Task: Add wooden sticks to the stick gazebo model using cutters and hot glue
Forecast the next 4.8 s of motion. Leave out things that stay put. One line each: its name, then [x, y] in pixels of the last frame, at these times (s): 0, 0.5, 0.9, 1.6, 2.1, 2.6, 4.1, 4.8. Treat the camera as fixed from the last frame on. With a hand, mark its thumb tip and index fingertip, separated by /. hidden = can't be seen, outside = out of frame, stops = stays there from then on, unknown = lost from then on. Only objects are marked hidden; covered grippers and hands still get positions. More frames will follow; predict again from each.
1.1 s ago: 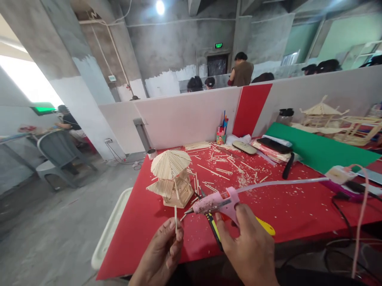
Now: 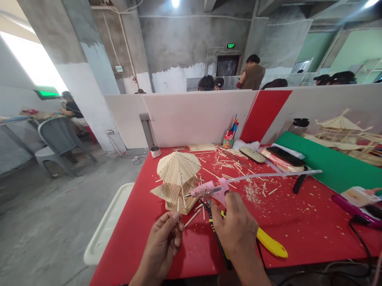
pink hot glue gun: [211, 190] [210, 190] [210, 190] [213, 193] [212, 192] [210, 188] [208, 196] [210, 199]
right hand: [217, 200]/[222, 195] [218, 201]/[222, 195] [219, 201]/[222, 194] [220, 205]/[223, 197] [220, 204]/[223, 196] [216, 198]/[218, 193] [212, 207]/[217, 197] [220, 212]/[220, 199]

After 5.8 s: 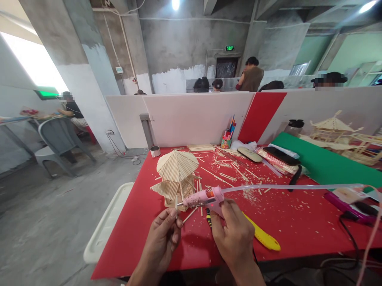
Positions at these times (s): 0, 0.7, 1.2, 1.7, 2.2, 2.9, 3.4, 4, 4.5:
pink hot glue gun: [207, 197] [215, 197] [254, 201] [254, 207] stops
short wooden stick: [176, 206] [179, 207] [178, 206] [180, 207] [182, 199] [179, 196] [180, 197] [181, 196] [183, 195]
left hand: [178, 211]/[177, 216] [180, 213]/[178, 219] [182, 211]/[179, 216] [180, 214]/[178, 224] [177, 207]/[185, 209] [182, 198]/[188, 197] [183, 198]/[187, 197] [182, 196]/[186, 198] [185, 194]/[190, 194]
right hand: [218, 209]/[217, 197] [217, 207]/[223, 200] [244, 204]/[252, 196] [188, 225]/[183, 218] [187, 212]/[183, 206] [180, 207]/[175, 201] [181, 208]/[176, 203] [182, 206]/[179, 201] [185, 204]/[183, 201]

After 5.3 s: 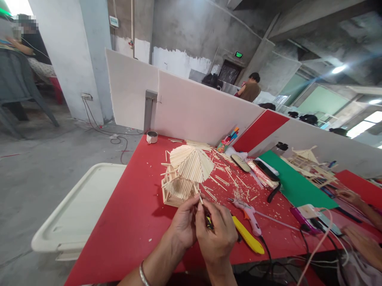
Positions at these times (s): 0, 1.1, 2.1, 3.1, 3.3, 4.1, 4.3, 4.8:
left hand: [200, 195]/[202, 196] [199, 203]/[203, 200] [198, 200]/[204, 205] [198, 200]/[204, 209] stops
right hand: [203, 206]/[204, 201] [208, 195]/[208, 202] [203, 191]/[204, 193] [201, 192]/[202, 194] stops

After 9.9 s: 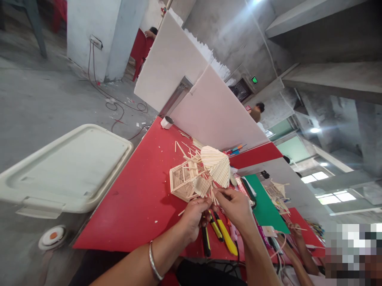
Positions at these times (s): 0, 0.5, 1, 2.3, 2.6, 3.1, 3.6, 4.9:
left hand: [214, 197]/[214, 207] [214, 197]/[214, 207] [214, 197]/[214, 207] [214, 198]/[214, 207] [214, 198]/[214, 206] [214, 198]/[214, 207] [212, 198]/[211, 203] [212, 191]/[205, 190]
right hand: [215, 190]/[213, 192] [216, 190]/[213, 192] [215, 190]/[212, 192] [215, 190]/[212, 192] [215, 190]/[212, 191] [215, 191]/[212, 192] [225, 189]/[220, 195] [220, 231]/[209, 235]

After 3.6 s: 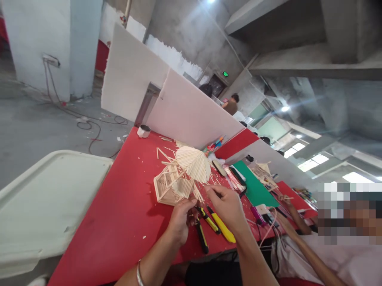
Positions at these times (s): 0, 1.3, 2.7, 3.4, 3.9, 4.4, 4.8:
short wooden stick: hidden hidden hidden [196, 221] [198, 200] [196, 194] [197, 200]
left hand: [197, 199]/[197, 203] [195, 192]/[189, 193] [174, 213]/[170, 219] [200, 218]/[194, 226] [202, 207]/[193, 210] [197, 198]/[193, 201] [201, 207]/[192, 210]
right hand: [206, 187]/[205, 193] [211, 229]/[203, 236] [192, 201]/[187, 203] [199, 239]/[198, 231] [198, 237]/[195, 233] [198, 236]/[192, 233] [201, 234]/[194, 231]

